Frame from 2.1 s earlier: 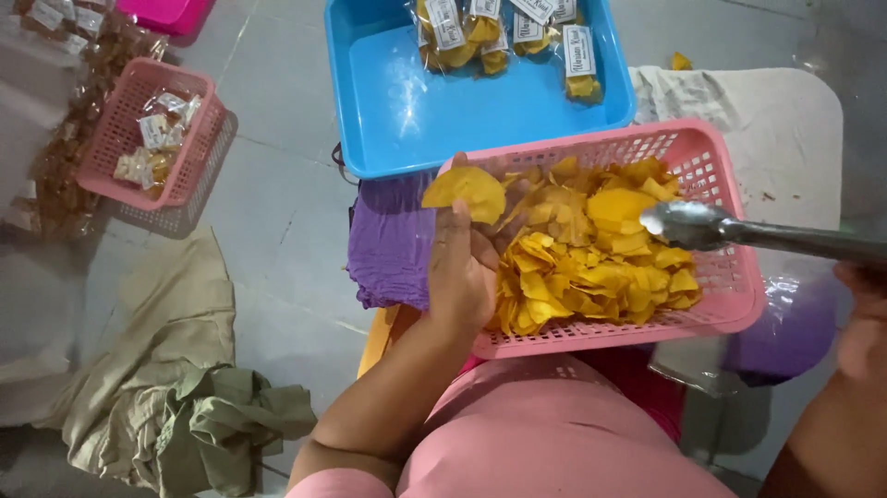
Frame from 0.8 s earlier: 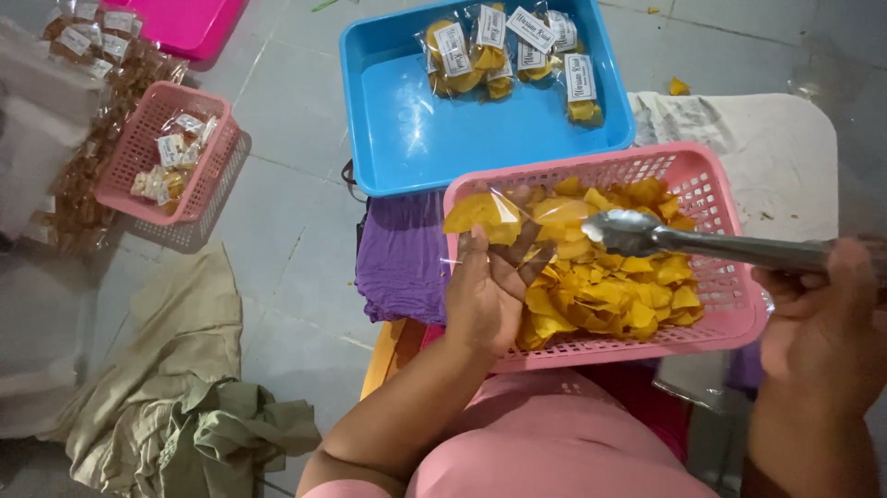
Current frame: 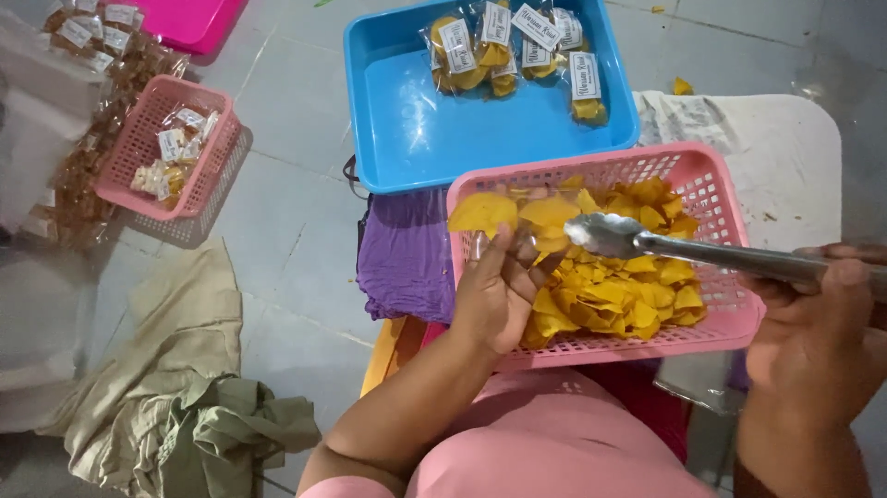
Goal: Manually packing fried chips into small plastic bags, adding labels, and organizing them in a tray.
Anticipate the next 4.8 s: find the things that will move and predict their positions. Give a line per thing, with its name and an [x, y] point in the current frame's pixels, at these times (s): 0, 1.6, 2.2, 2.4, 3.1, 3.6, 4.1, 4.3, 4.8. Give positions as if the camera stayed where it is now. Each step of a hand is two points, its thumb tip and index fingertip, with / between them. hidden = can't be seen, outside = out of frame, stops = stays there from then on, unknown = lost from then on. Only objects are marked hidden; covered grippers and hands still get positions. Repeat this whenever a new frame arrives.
metal tongs: [721, 255] [780, 277] [740, 261] [748, 277] [706, 295] [729, 291] [695, 307] [698, 285] [728, 287]
clear plastic bag of chips: [513, 221] [516, 232] [513, 229] [513, 230] [511, 229] [508, 230] [506, 231] [504, 228] [487, 219]
left hand: [503, 226]/[519, 223] [487, 223]/[519, 209] [485, 222]/[500, 213] [483, 222]/[501, 211] [483, 219]/[506, 206] [480, 220]/[507, 206] [476, 220]/[504, 206] [475, 220]/[496, 206] [454, 217]/[484, 194]
right hand: [840, 264]/[834, 254] [863, 403]/[858, 308] [750, 265]/[777, 254] [749, 278]/[774, 264] [690, 295]/[708, 285] [756, 329]/[761, 293] [751, 358]/[743, 336] [747, 337]/[751, 296] [769, 305]/[758, 274]

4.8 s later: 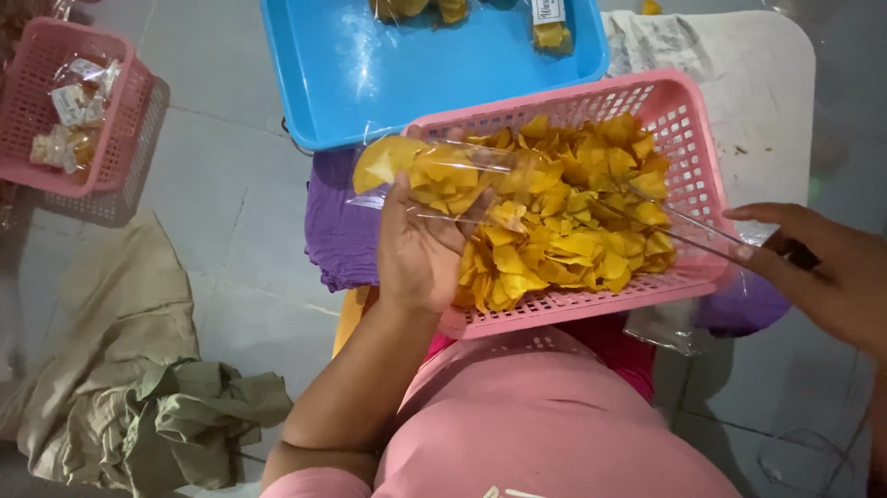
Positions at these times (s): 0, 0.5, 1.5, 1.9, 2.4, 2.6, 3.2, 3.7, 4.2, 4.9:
metal tongs: [700, 232] [652, 190] [694, 225] [649, 203] [693, 214] [746, 177] [622, 225] stops
clear plastic bag of chips: [441, 177] [450, 180] [459, 177] [472, 190] [484, 187] [477, 176] [525, 208] [561, 205] [548, 190] [430, 185]
left hand: [401, 177]/[435, 147] [412, 177]/[444, 154] [423, 172]/[466, 158] [439, 186]/[480, 163] [459, 187]/[474, 189] [439, 180]/[461, 180] [493, 198]/[537, 185] [534, 240]/[534, 181] [519, 216]/[544, 198] [391, 209]/[427, 204]
right hand: [742, 249]/[731, 216] [674, 224]/[685, 195] [757, 248]/[743, 254] [704, 222]/[706, 239] [725, 242]/[707, 215] [784, 227]/[768, 211] [582, 253]/[598, 241] [659, 154]/[665, 135] [630, 182]/[626, 165] outside

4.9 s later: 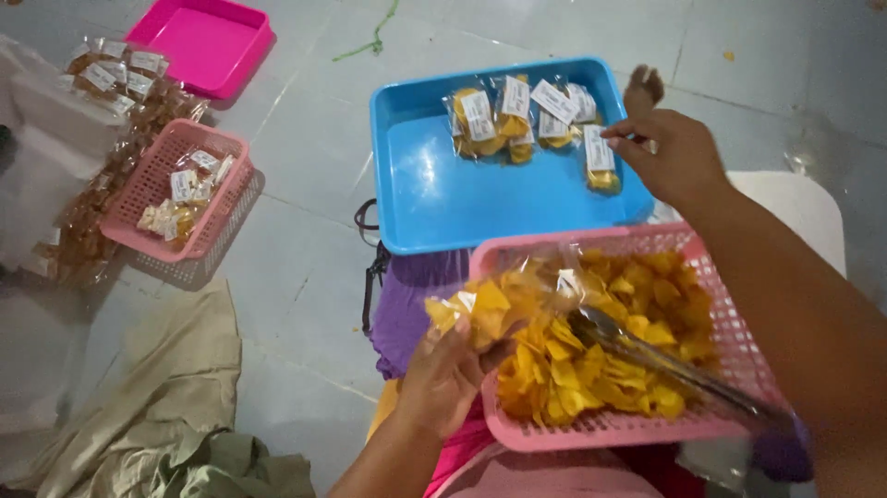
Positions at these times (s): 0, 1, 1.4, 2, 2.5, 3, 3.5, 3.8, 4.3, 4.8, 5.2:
clear plastic bag of chips: [502, 300] [521, 294] [550, 296] [606, 337] [594, 338] [590, 359] [601, 377] [602, 374] [607, 377] [611, 378] [619, 380]
white printed paper label: [554, 101] [621, 182] [659, 218] [766, 329] [707, 351] [696, 377] [687, 396] [687, 402] [680, 397] [673, 397] [661, 389]
left hand: [467, 318]/[496, 315] [482, 312]/[491, 351] [517, 308]/[536, 319] [563, 341]/[554, 365] [571, 352]/[584, 329] [570, 366]/[579, 347] [580, 382]/[597, 346] [582, 383]/[601, 358] [584, 387]/[604, 351] [589, 386]/[606, 361] [591, 384]/[610, 351]
right hand: [612, 139]/[634, 88] [635, 189]/[638, 158] [691, 214]/[677, 203] [779, 327]/[790, 330] [721, 382]/[733, 363] [723, 392]/[747, 350] [680, 409]/[668, 394] [707, 411]/[715, 415] [688, 418]/[667, 387] [688, 408]/[673, 396] [692, 402]/[702, 380]

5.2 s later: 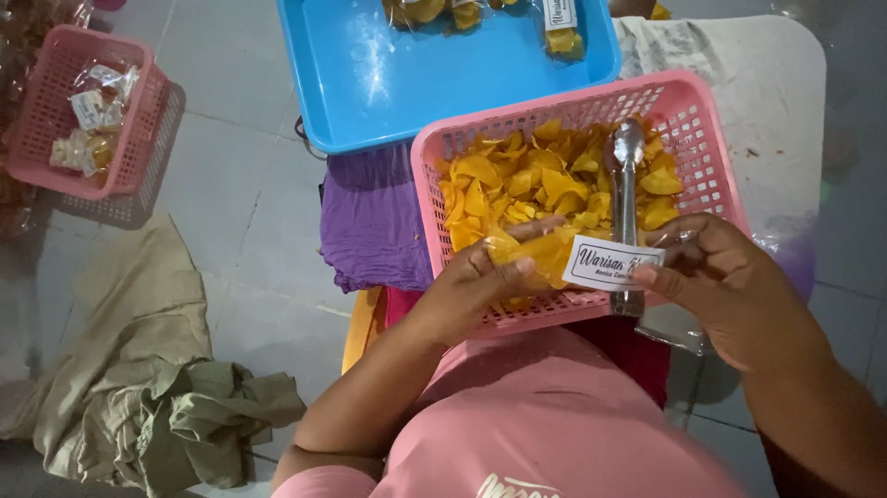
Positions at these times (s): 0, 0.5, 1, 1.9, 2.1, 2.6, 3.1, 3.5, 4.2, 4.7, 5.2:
clear plastic bag of chips: [568, 259] [570, 255] [576, 255] [606, 258] [609, 285] [608, 263] [613, 260] [611, 262] [593, 282] [588, 274] [580, 237]
white printed paper label: [613, 264] [596, 261] [589, 261] [580, 269] hidden hidden hidden hidden hidden hidden hidden
left hand: [532, 262]/[557, 227] [523, 250]/[548, 234] [526, 251]/[551, 220] [585, 307]/[606, 252] [598, 314]/[623, 276] [599, 289]/[606, 256] [616, 250]/[615, 236] [579, 237]/[578, 237] [555, 240]/[560, 231] [527, 234]/[556, 229] [605, 285]/[591, 200]
right hand: [644, 272]/[655, 250] [646, 266]/[656, 254] [641, 270]/[647, 262] [678, 318]/[684, 254] [670, 301]/[669, 279] [660, 284]/[665, 250] [661, 277]/[663, 254] [646, 257]/[683, 198] [627, 240]/[620, 221] [643, 240]/[625, 242] [617, 226]/[600, 206]

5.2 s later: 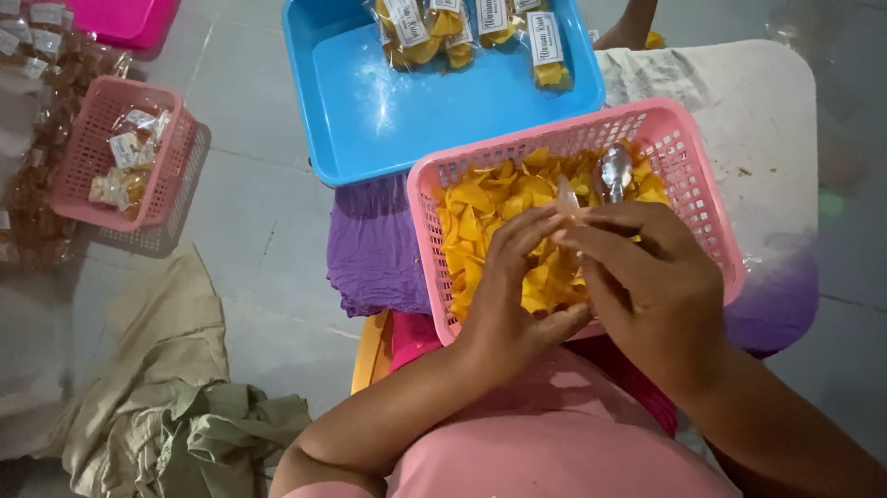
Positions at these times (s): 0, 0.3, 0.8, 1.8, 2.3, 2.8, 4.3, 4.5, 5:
clear plastic bag of chips: [557, 256] [565, 257] [492, 174] outside [534, 10] stops
white printed paper label: hidden [568, 256] [502, 157] outside outside hidden hidden hidden hidden
empty clear plastic bag: hidden hidden hidden [763, 285] [763, 285] [736, 303] [886, 344] [741, 335] [717, 287]
left hand: [581, 302]/[558, 222] [558, 274]/[542, 227] [473, 153]/[471, 134] outside outside [739, 435]/[746, 440] [714, 407]/[741, 419] [740, 364]/[753, 289] [660, 303]/[648, 298]
right hand: [585, 245]/[565, 228] [641, 210]/[629, 190] [635, 212]/[630, 179] [807, 267]/[808, 246] [820, 314]/[820, 299] [770, 327]/[748, 311] outside [787, 361]/[762, 325] [822, 298]/[856, 255]

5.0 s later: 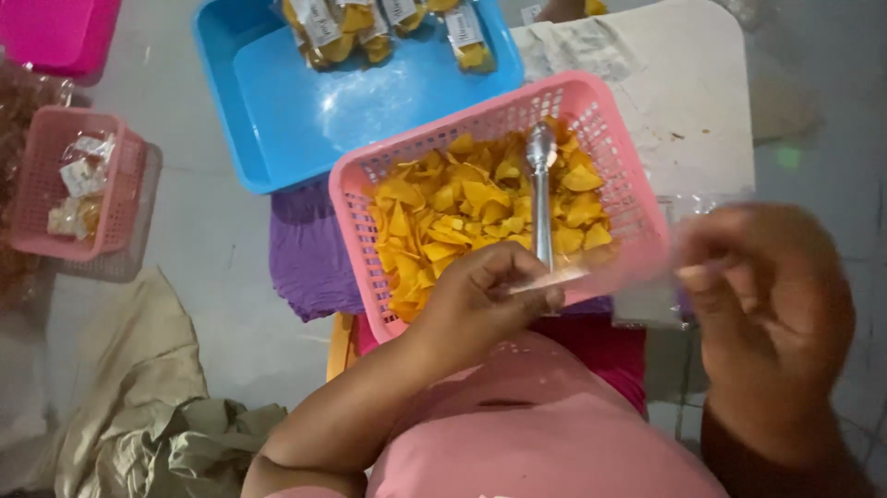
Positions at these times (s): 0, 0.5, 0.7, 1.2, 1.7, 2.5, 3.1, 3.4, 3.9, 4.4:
empty clear plastic bag: [603, 270] [438, 303] [453, 302] [468, 273] [530, 267] [517, 256] [490, 219] [491, 260] [459, 254] [469, 260]
left hand: [555, 290]/[544, 286] [529, 320]/[522, 302] [520, 316]/[510, 319] [512, 324]/[522, 324] [523, 296]/[500, 261] [522, 280]/[517, 261] [503, 263]/[503, 267] [501, 261]/[486, 262] [454, 246]/[443, 255] [481, 264]/[463, 265]
right hand: [687, 274]/[714, 228] [567, 286]/[566, 281] [529, 339]/[535, 271] [480, 370]/[499, 294] [577, 271]/[584, 266] [559, 278]/[572, 249] [556, 281]/[556, 270] [555, 277]/[552, 263] [553, 281]/[533, 271] [530, 287]/[512, 277]

